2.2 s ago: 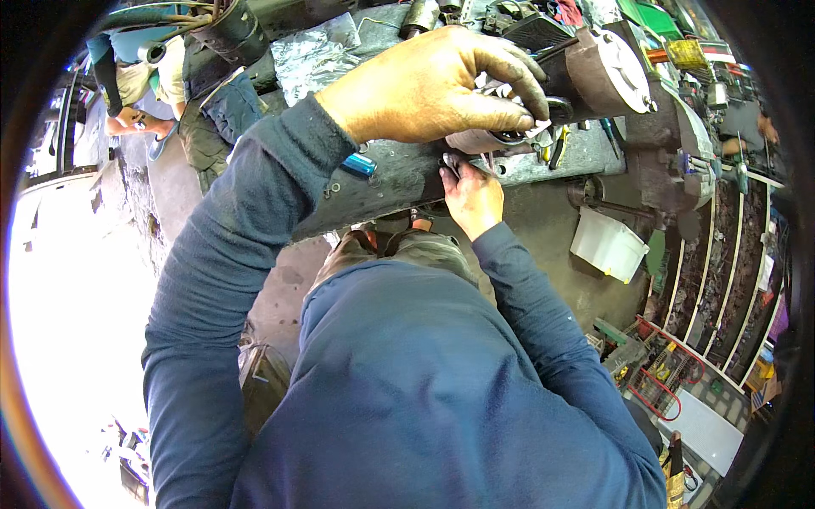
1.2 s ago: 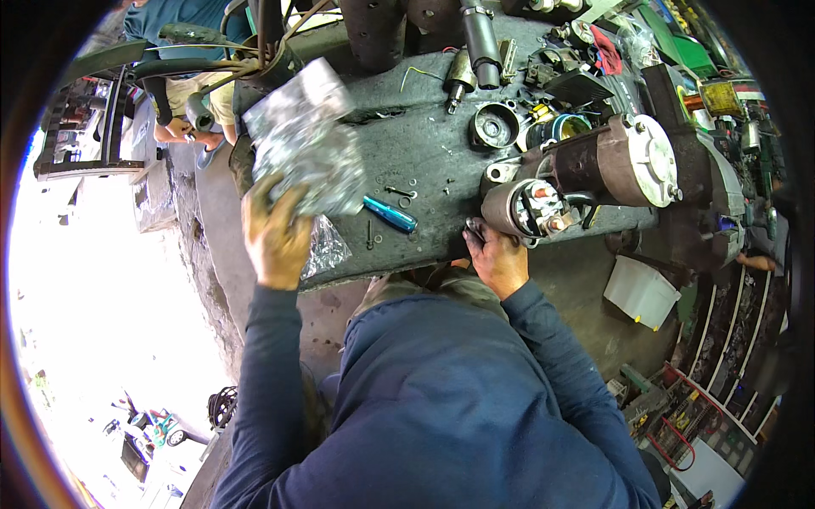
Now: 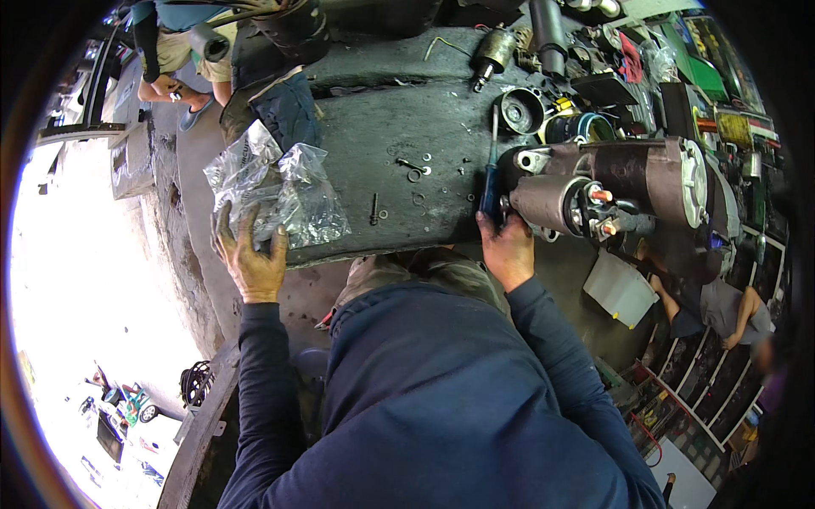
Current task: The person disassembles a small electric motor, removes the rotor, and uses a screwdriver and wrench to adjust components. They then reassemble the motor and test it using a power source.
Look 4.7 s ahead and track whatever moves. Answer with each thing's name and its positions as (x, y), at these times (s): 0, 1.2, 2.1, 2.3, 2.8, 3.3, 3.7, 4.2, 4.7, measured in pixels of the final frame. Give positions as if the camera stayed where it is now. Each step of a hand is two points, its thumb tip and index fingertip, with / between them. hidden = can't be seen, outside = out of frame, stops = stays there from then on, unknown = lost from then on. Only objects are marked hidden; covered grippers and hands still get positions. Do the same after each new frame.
large crumpled clear plastic bag: (270, 182) (383, 99) stops
small clear plastic bag: (316, 210) (316, 210) (316, 210) (316, 210) (248, 237) (327, 216) stops
blue-handled screwdriver: (490, 176) (432, 188) stops
dark blue and olive rag: (276, 109) (276, 109) (276, 109) (274, 112) (216, 112) (307, 119) (327, 112) stops
small silver combination wrench: hidden hidden (499, 253) (500, 247) (512, 262) (526, 268) (578, 261) (608, 249) (593, 265)
left hand: (281, 227)/(253, 199) (372, 154)/(358, 120) (312, 162)/(256, 117) (313, 148)/(284, 111) (205, 154)/(201, 131) (317, 162)/(291, 116) (438, 248)/(438, 210) (541, 268)/(525, 253) (604, 227)/(597, 250)
right hand: (480, 211)/(498, 207) (478, 213)/(491, 202) (486, 255)/(493, 249) (489, 250)/(496, 247) (501, 263)/(507, 259) (516, 272)/(522, 267) (569, 259)/(573, 256) (597, 250)/(598, 242) (592, 274)/(599, 250)

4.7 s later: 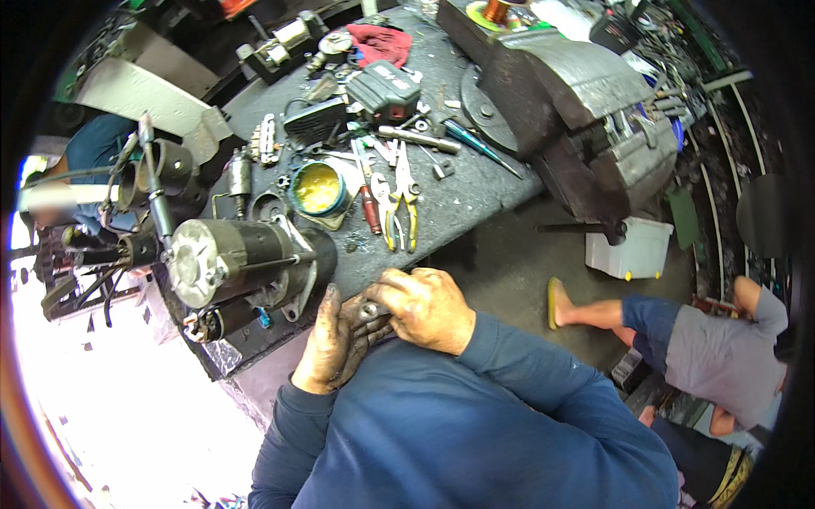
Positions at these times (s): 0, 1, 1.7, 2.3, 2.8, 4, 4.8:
starter motor with solenoid: (242, 270) (252, 236) (248, 233) (248, 245) (250, 248) (258, 245) (261, 241)
small silver combination wrench: (379, 309) (169, 391) (181, 369) (183, 373) (179, 372) (145, 405) (145, 403)
left hand: (326, 282)/(389, 288) (223, 348)/(202, 319) (210, 347)/(199, 309) (206, 350)/(201, 314) (207, 358)/(206, 317) (239, 347)/(222, 314) (244, 346)/(222, 312)
right hand: (395, 315)/(371, 294) (217, 356)/(215, 341) (213, 349)/(209, 328) (211, 354)/(212, 334) (210, 348)/(210, 330) (227, 336)/(215, 316) (225, 334)/(224, 319)

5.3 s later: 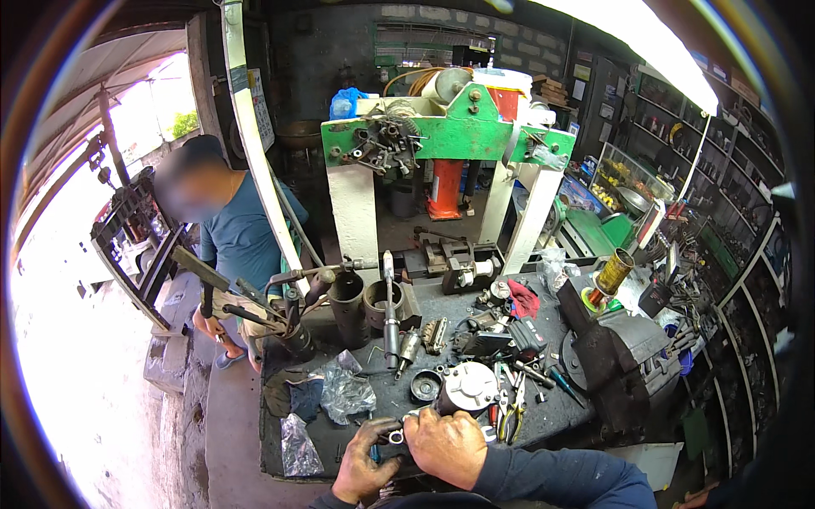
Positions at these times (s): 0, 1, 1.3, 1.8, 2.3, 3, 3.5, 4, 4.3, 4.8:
starter motor with solenoid: (461, 394) (463, 395) (459, 396) (441, 401) (423, 408) (413, 415) (416, 410) (424, 406) (425, 403) (424, 409)
small silver combination wrench: (404, 435) (394, 425) (424, 423) (553, 410) (558, 378) stops
left hand: (396, 461)/(395, 426) (398, 461)/(394, 427) (409, 447)/(401, 426) (401, 438)/(398, 429) (385, 441)/(375, 437) (388, 439)/(361, 419) (397, 431)/(359, 407) (403, 430)/(364, 405) (397, 428)/(370, 406) (401, 433)/(364, 409)
right hand: (416, 435)/(420, 429) (414, 440)/(416, 432) (427, 439)/(433, 432) (534, 427)/(537, 429) (529, 402)/(536, 393) (517, 383)/(517, 382) (525, 413)/(531, 415) (493, 423)/(516, 401) (512, 423)/(533, 398) (503, 355)/(507, 323)

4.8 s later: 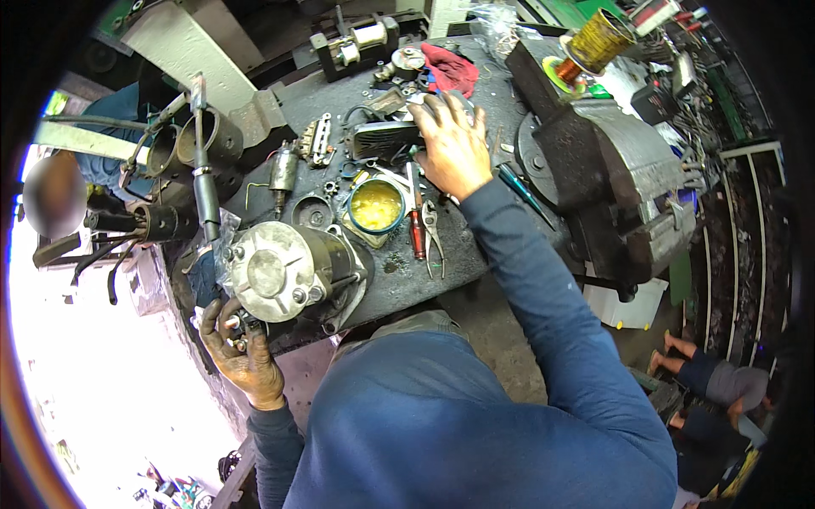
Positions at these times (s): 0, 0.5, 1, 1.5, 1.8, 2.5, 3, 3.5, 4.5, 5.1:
starter motor with solenoid: (290, 274) (308, 312) (304, 324) (297, 323) (294, 314) (294, 265) hidden hidden hidden hidden
black cordless work light with battery: (410, 131) (486, 83) (517, 75) (518, 84) (518, 84) (518, 84) hidden hidden hidden hidden
left hand: (256, 328)/(216, 302) (266, 351)/(217, 322) (252, 363)/(215, 337) (249, 361)/(215, 332) (251, 357)/(216, 327) (249, 315)/(209, 286) (497, 390)/(500, 363) (537, 360)/(539, 353) (580, 398)/(580, 398) (574, 498)/(575, 495)
right hand: (422, 152)/(417, 105) (490, 90)/(498, 78) (529, 71)/(544, 73) (480, 152)/(492, 143) (429, 177)/(426, 149) (526, 311)/(529, 305) (513, 407)/(524, 396) outside outside outside

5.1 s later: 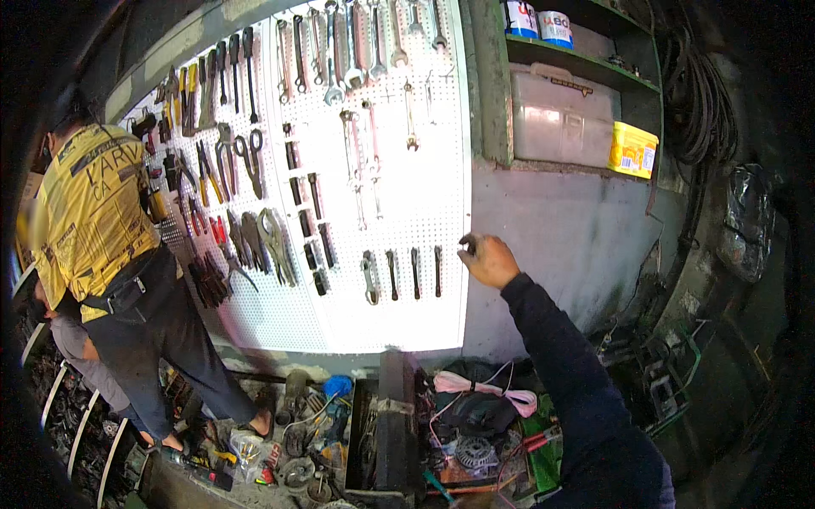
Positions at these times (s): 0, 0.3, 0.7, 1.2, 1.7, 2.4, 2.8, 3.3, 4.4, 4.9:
long silver combination wrench: (410, 115) (410, 115) (410, 116) (409, 99) outside hidden hidden hidden hidden hidden
left hand: outside/(342, 503) (351, 501)/(346, 492) (349, 505)/(344, 497) outside outside unknown
right hand: (461, 253)/(466, 245) (442, 152)/(444, 146) (408, 129)/(422, 130) (399, 113)/(396, 115) outside unknown

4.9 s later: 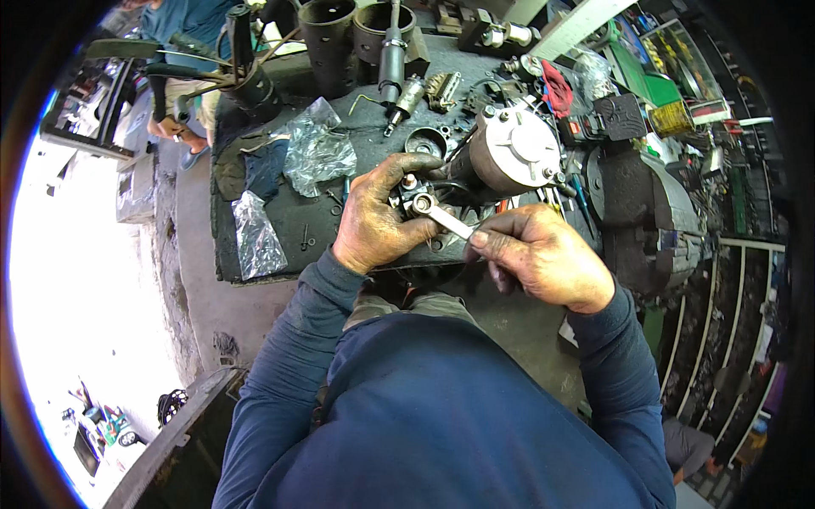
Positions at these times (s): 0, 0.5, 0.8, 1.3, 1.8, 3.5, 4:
long silver combination wrench: (453, 224) (450, 253) (394, 273) (398, 277) (411, 277) (487, 255) (484, 247)
left hand: (440, 214)/(435, 165) (448, 229)/(447, 173) (449, 225)/(447, 182) (442, 224)/(442, 181) (444, 218)/(438, 179) (439, 265)/(452, 221) (458, 266)/(461, 228)
right hand: (481, 244)/(480, 265) (460, 268)/(448, 294) (391, 269)/(375, 289) (390, 266)/(370, 287) (390, 256)/(376, 281) (487, 262)/(513, 270) (494, 246)/(529, 222)

